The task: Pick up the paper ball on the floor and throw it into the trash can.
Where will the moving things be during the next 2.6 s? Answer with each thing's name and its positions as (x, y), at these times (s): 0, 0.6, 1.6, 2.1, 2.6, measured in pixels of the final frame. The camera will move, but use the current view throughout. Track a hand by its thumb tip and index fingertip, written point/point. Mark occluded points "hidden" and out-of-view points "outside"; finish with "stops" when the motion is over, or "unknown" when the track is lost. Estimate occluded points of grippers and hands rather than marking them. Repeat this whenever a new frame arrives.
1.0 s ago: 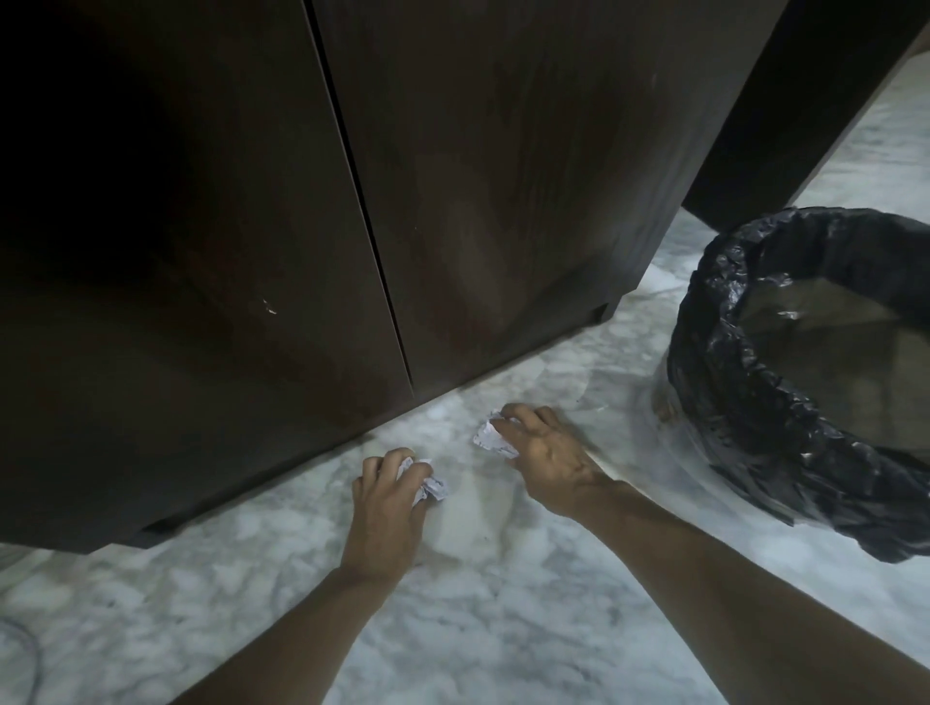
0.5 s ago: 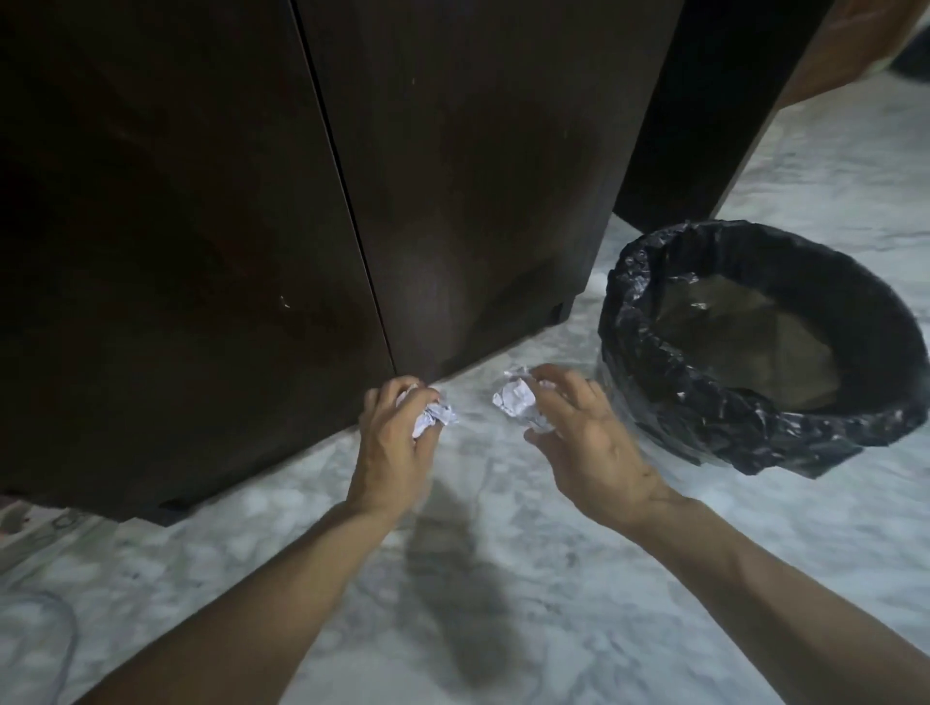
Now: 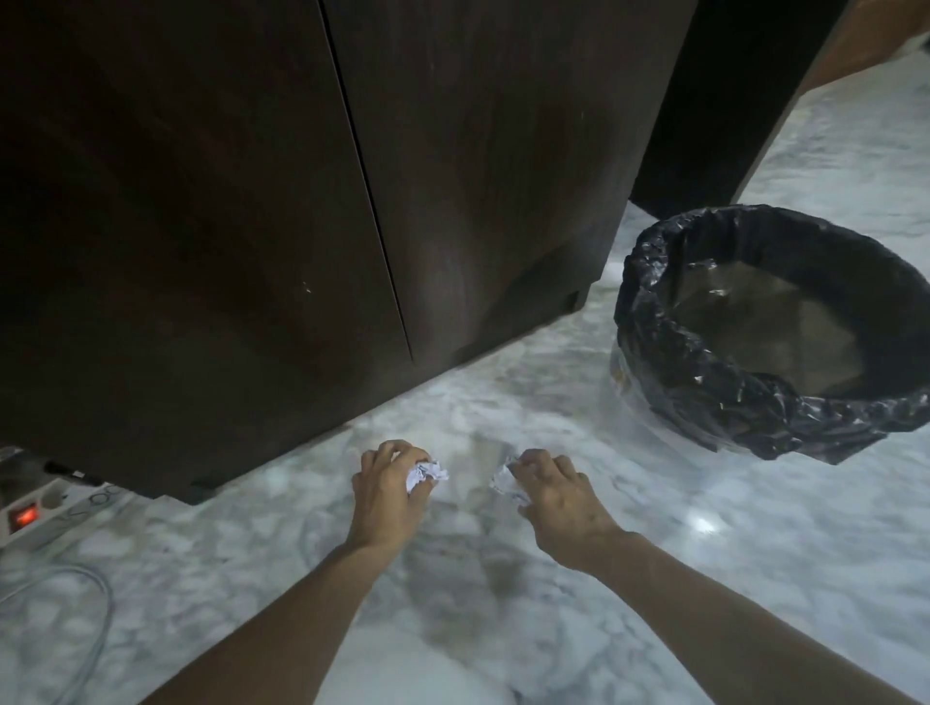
crumpled white paper ball: (424, 475) (427, 482) (729, 247) hidden hidden
crumpled white paper ball: (511, 478) (500, 485) (849, 264) hidden hidden
left hand: (429, 479)/(430, 465) (442, 492)/(435, 474) (746, 276)/(724, 230) (771, 334)/(754, 302) (670, 333)/(624, 271)
right hand: (520, 503)/(505, 458) (484, 504)/(491, 482) (817, 252)/(825, 230) (895, 343)/(912, 309) (765, 387)/(818, 321)

